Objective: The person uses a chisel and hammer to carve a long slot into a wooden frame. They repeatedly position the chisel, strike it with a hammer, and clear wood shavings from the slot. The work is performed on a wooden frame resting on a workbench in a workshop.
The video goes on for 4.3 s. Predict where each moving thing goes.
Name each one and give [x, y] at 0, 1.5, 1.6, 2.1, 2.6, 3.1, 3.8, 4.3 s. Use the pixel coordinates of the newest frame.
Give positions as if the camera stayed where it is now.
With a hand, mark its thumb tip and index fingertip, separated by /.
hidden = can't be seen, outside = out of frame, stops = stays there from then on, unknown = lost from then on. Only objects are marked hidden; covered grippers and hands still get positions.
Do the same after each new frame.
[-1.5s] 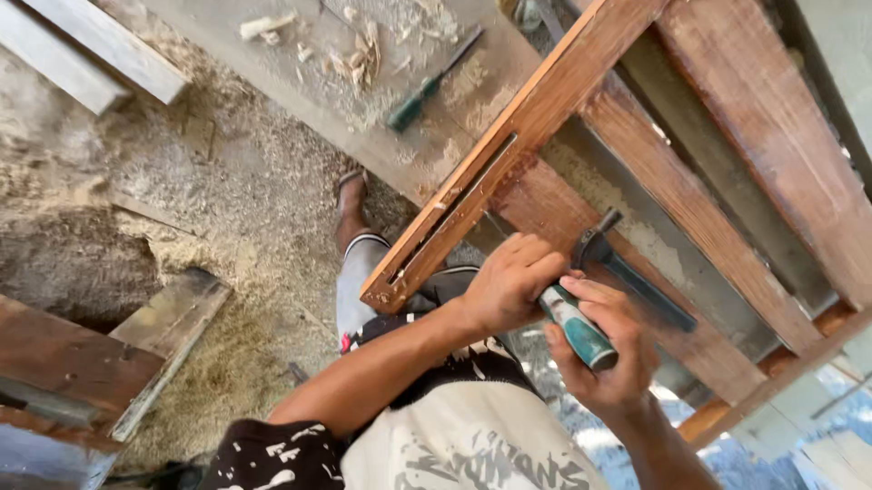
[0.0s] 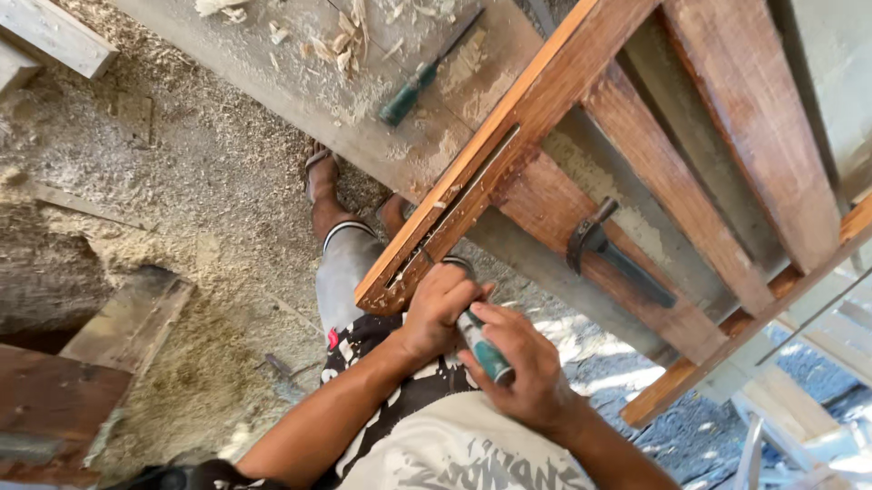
teal and white handled chisel: [469, 327] [471, 342] [483, 327] [484, 317] [484, 289] [529, 311] [563, 224] [518, 148]
left hand: [497, 292]/[478, 296] [486, 313]/[468, 319] [498, 304]/[483, 306] [486, 294]/[476, 294] [472, 284]/[466, 277] [484, 365]/[472, 340] [467, 285]/[444, 250] [300, 331]/[284, 316]
right hand: [465, 353]/[488, 322] [476, 365]/[488, 338] [486, 354]/[503, 327] [487, 345]/[495, 314] [502, 309]/[497, 279] [572, 321]/[567, 291] [577, 256]/[569, 223] [502, 157]/[509, 155]

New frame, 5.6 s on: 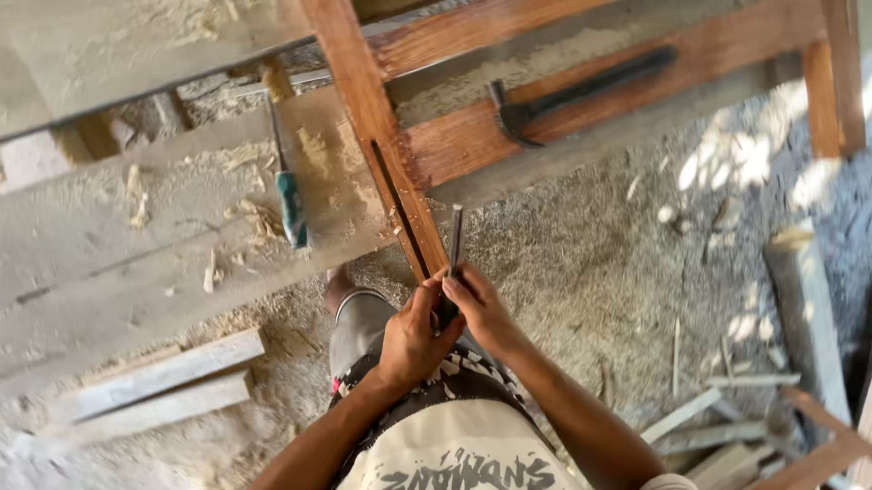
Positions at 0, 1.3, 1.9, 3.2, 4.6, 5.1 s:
dark green handled chisel: [451, 272] [411, 235] [406, 237] [406, 234] [413, 249] [414, 233]
left hand: [460, 320]/[441, 283] [372, 247]/[371, 254] [413, 236]/[412, 249] [418, 235]/[422, 250] [419, 248]/[419, 263] [420, 230]/[424, 244]
right hand: [448, 285]/[439, 286] [403, 259]/[417, 242] [400, 247]/[412, 226] [392, 237]/[405, 217] [402, 254]/[414, 234] [404, 238]/[413, 234]

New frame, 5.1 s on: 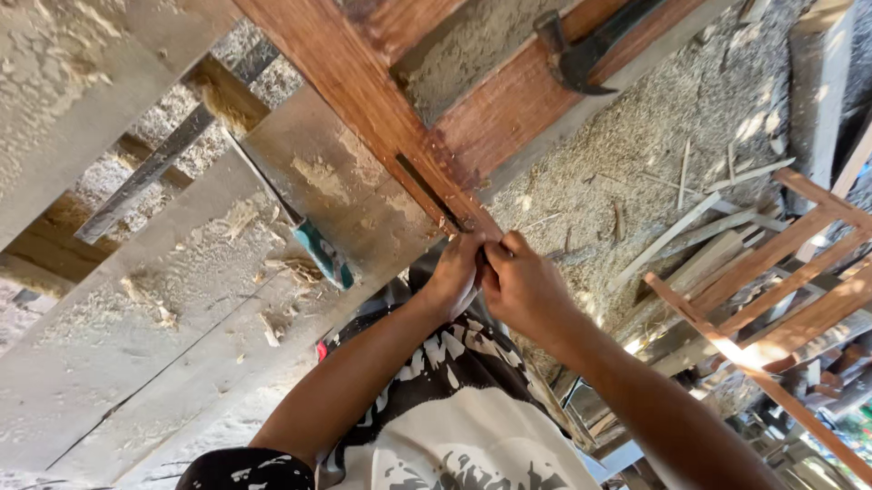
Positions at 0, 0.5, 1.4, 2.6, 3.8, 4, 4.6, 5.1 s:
dark green handled chisel: [480, 246] [495, 271] [487, 234] [494, 255] [500, 259] [496, 255] [470, 249] [492, 260]
left hand: [481, 235]/[490, 250] [497, 255]/[501, 270] [486, 229]/[504, 241] [491, 242]/[512, 257] [487, 252]/[494, 269] [481, 249]/[488, 265] [461, 242]/[471, 268] [479, 260]/[488, 285]
right hand: [483, 276]/[487, 260] [509, 300]/[506, 278] [497, 258]/[488, 248] [507, 275]/[499, 262] [520, 280]/[507, 266] [517, 278]/[503, 265] [481, 271]/[482, 278] [514, 292]/[501, 289]

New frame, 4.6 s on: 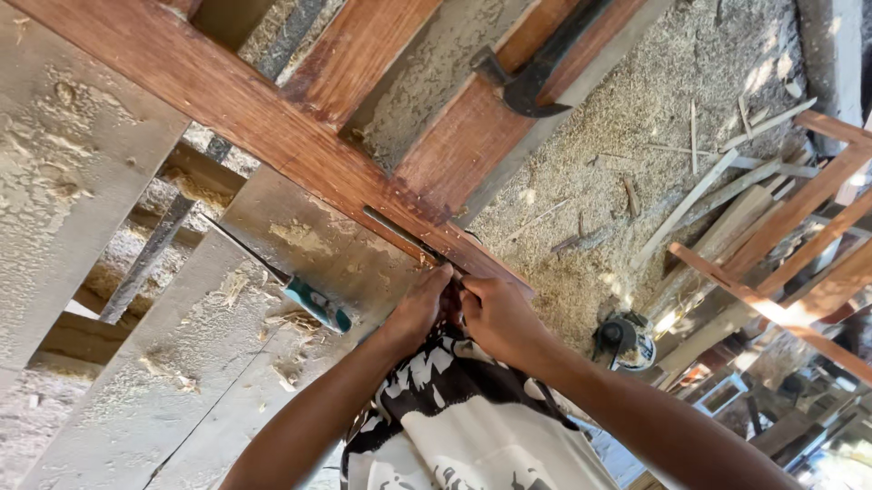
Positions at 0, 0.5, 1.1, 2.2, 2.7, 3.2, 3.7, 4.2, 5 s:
dark green handled chisel: [454, 274] [478, 280] [475, 271] [473, 275] [456, 291] [463, 269] [437, 280] [456, 260] [457, 262]
left hand: [446, 266]/[460, 289] [467, 280]/[479, 302] [459, 265]/[473, 289] [462, 263]/[476, 286] [454, 264]/[464, 283] [449, 263]/[462, 285] [435, 258]/[445, 276] [442, 253]/[457, 275] [448, 255]/[464, 278]
right hand: [465, 296]/[468, 302] [500, 312]/[489, 309] [493, 288]/[481, 293] [494, 286]/[476, 297] [465, 311]/[468, 275] [487, 294]/[466, 289] [443, 301]/[446, 268] [473, 276]/[449, 272] [478, 281]/[453, 268]

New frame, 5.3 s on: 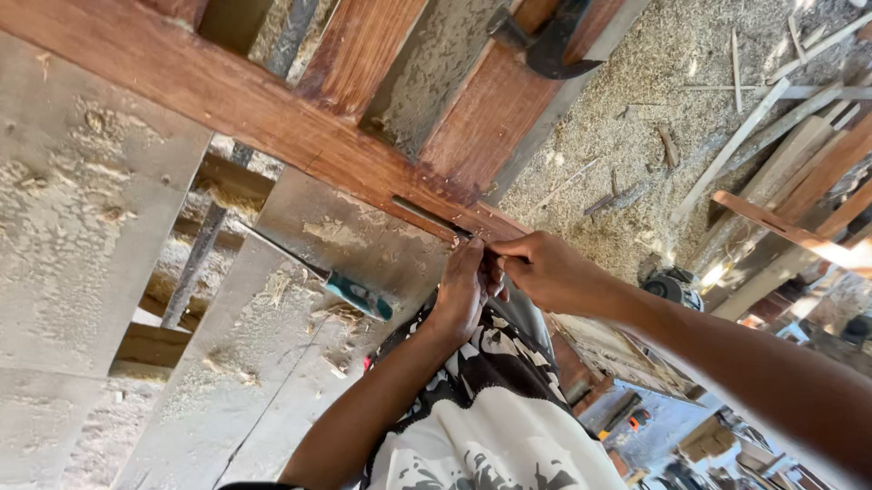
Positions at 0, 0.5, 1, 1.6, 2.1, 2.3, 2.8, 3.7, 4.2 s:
dark green handled chisel: [485, 248] [472, 247] [480, 249] [519, 293] [496, 278] [494, 274] [478, 260] [477, 262] [483, 248]
left hand: [475, 241]/[490, 261] [462, 239]/[475, 259] [469, 238]/[484, 259] [481, 279]/[491, 299] [494, 259]/[509, 281] [489, 255]/[506, 277] [480, 237]/[490, 259] [475, 244]/[486, 262] [479, 233]/[494, 247]
right hand: [508, 262]/[485, 252] [475, 269]/[467, 253] [490, 265]/[478, 250] [524, 307]/[519, 276] [511, 312]/[503, 286] [509, 307]/[495, 277] [480, 292]/[484, 262] [481, 291]/[485, 257] [497, 267]/[498, 258]

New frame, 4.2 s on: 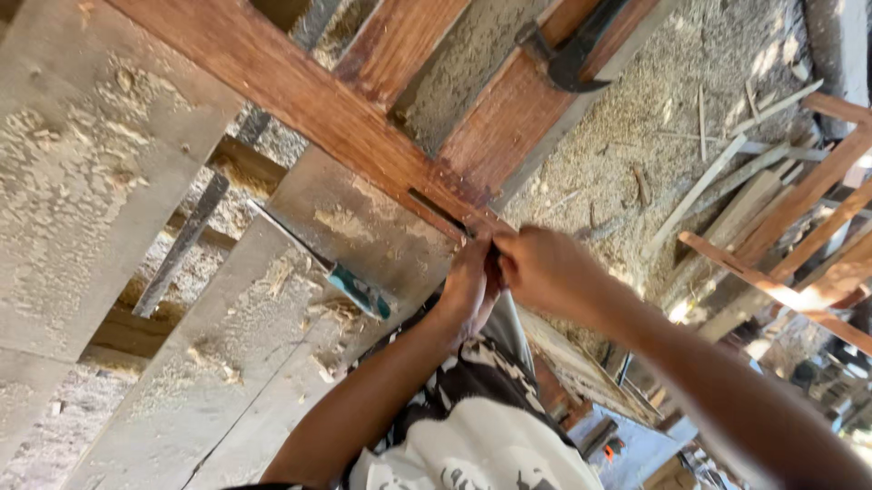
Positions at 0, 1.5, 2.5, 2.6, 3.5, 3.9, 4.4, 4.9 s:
dark green handled chisel: [490, 248] [494, 272] [508, 275] [510, 270] [510, 273] [509, 268] [510, 276] [518, 271]
left hand: [486, 235]/[500, 249] [489, 258]/[507, 274] [502, 262]/[514, 279] [503, 260]/[510, 279] [504, 263]/[515, 277] [502, 249]/[514, 265] [504, 264]/[517, 281] [507, 254]/[519, 269]
right hand: [506, 265]/[505, 258] [499, 306]/[504, 263] [514, 301]/[517, 269] [517, 297]/[517, 267] [517, 298]/[518, 268] [526, 269]/[516, 266] [521, 302]/[524, 271] [532, 280]/[528, 282]

